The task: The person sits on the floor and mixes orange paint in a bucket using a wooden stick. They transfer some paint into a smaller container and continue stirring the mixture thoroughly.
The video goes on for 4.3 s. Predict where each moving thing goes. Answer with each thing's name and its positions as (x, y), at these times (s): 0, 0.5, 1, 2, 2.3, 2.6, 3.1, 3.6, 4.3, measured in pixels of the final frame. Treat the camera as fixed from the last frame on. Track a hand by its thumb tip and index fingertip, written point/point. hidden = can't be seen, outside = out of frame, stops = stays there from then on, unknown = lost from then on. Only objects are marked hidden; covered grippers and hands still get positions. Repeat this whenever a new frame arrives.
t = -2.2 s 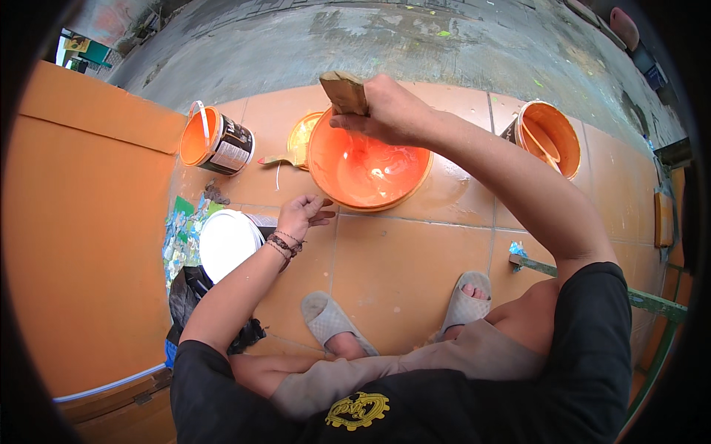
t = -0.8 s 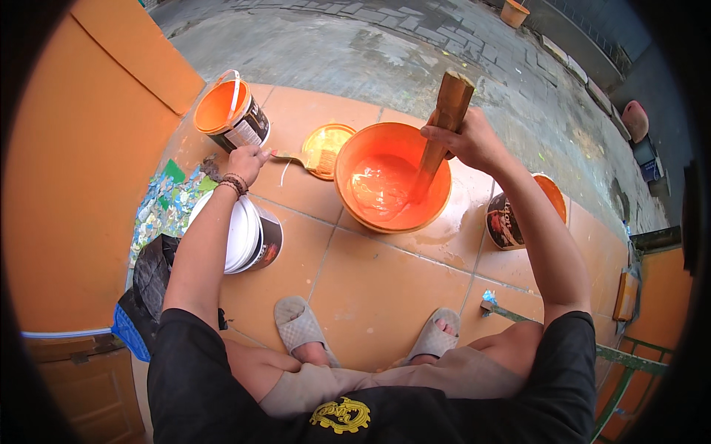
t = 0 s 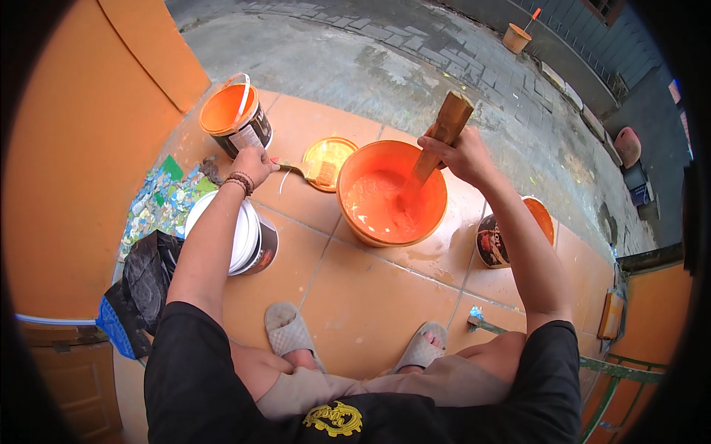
wooden stirring stick: (434, 150) (436, 164) (416, 189) (392, 156) (433, 162) (394, 161) (411, 167) (407, 183) (506, 153)
left hand: (276, 168)/(264, 166) (268, 178)/(258, 173) (264, 182)/(254, 176) (265, 176)/(261, 171) (260, 168)/(257, 167) (267, 165)/(263, 164) (259, 171)/(257, 167) stops
right hand: (421, 144)/(426, 144) (420, 160)/(426, 157) (405, 182)/(411, 179) (379, 161)/(385, 156) (422, 150)/(427, 150) (389, 152)/(395, 148) (402, 162)/(408, 159) (398, 173)/(407, 170) (567, 115)/(565, 105)

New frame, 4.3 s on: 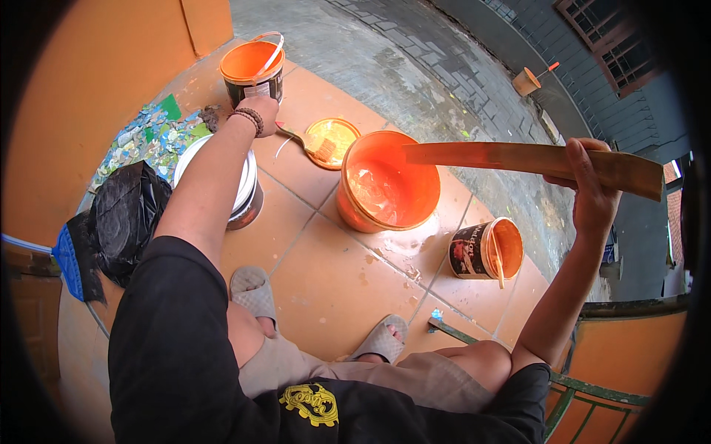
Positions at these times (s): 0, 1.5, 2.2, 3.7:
wooden stirring stick: (522, 159) (430, 173) stops
white paint can lid: (213, 178) (214, 177) (229, 185) (299, 239)
left hand: (268, 124)/(266, 118) (211, 146)/(193, 152) (212, 138)/(200, 144) (252, 239)/(264, 241)
right hand: (571, 145)/(570, 140) (462, 160)/(459, 169) (264, 192)/(282, 176) (351, 230)/(348, 240)

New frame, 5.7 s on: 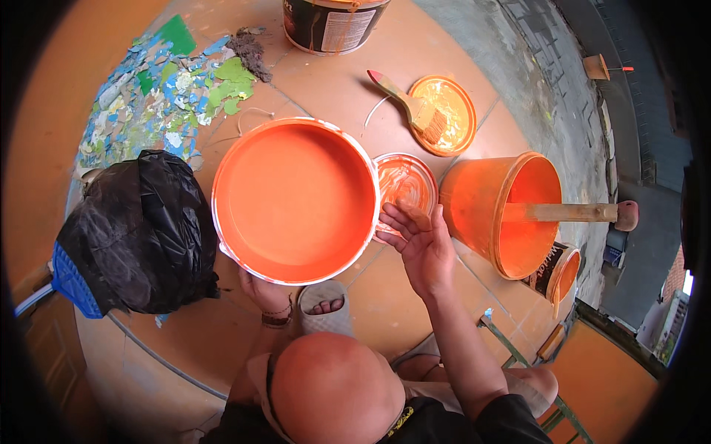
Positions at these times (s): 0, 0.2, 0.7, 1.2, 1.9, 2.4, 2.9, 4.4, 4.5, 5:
wooden stirring stick: (550, 212) (550, 212) (550, 212) (550, 212) (550, 212) (550, 212) (550, 212) (562, 210) (566, 209) (580, 197)
black paint can with white rim: (295, 201) (290, 197) (305, 198) (302, 195) (420, 268) (585, 367) (583, 350) (513, 307) (508, 308) (500, 311)
left hand: (252, 260)/(253, 246) (220, 248)/(229, 216) (248, 212)/(274, 189) (247, 195)/(275, 173) (228, 204)/(285, 180) (546, 351)/(538, 296) (551, 356)/(541, 298) (441, 274)/(432, 264) stops
right hand: (443, 206)/(398, 201) (398, 161)/(368, 151) (372, 143)/(345, 142) (366, 116)/(328, 107) (504, 208)/(470, 182) (592, 345)/(582, 321) (588, 317)/(577, 303) (584, 216)/(571, 209) (583, 206)/(573, 205) (598, 204)/(591, 202)

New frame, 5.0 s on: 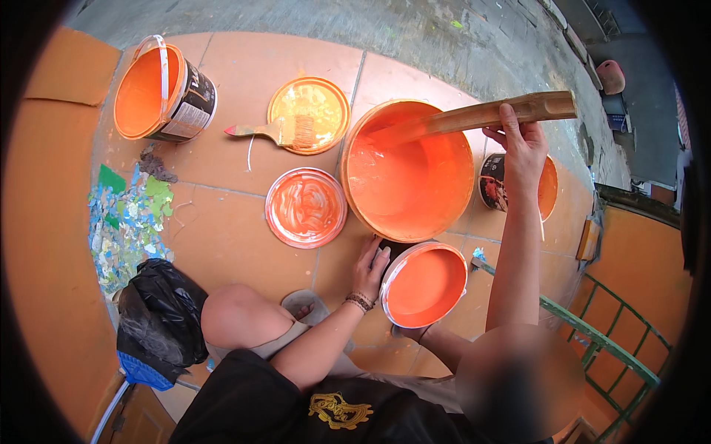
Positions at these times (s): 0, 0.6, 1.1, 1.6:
wooden stirring stick: (467, 118) (461, 126) (519, 163) (492, 249)
right hand: (508, 107)/(503, 107) (497, 123)/(493, 122) (563, 165)/(569, 149) (552, 213)/(559, 188)

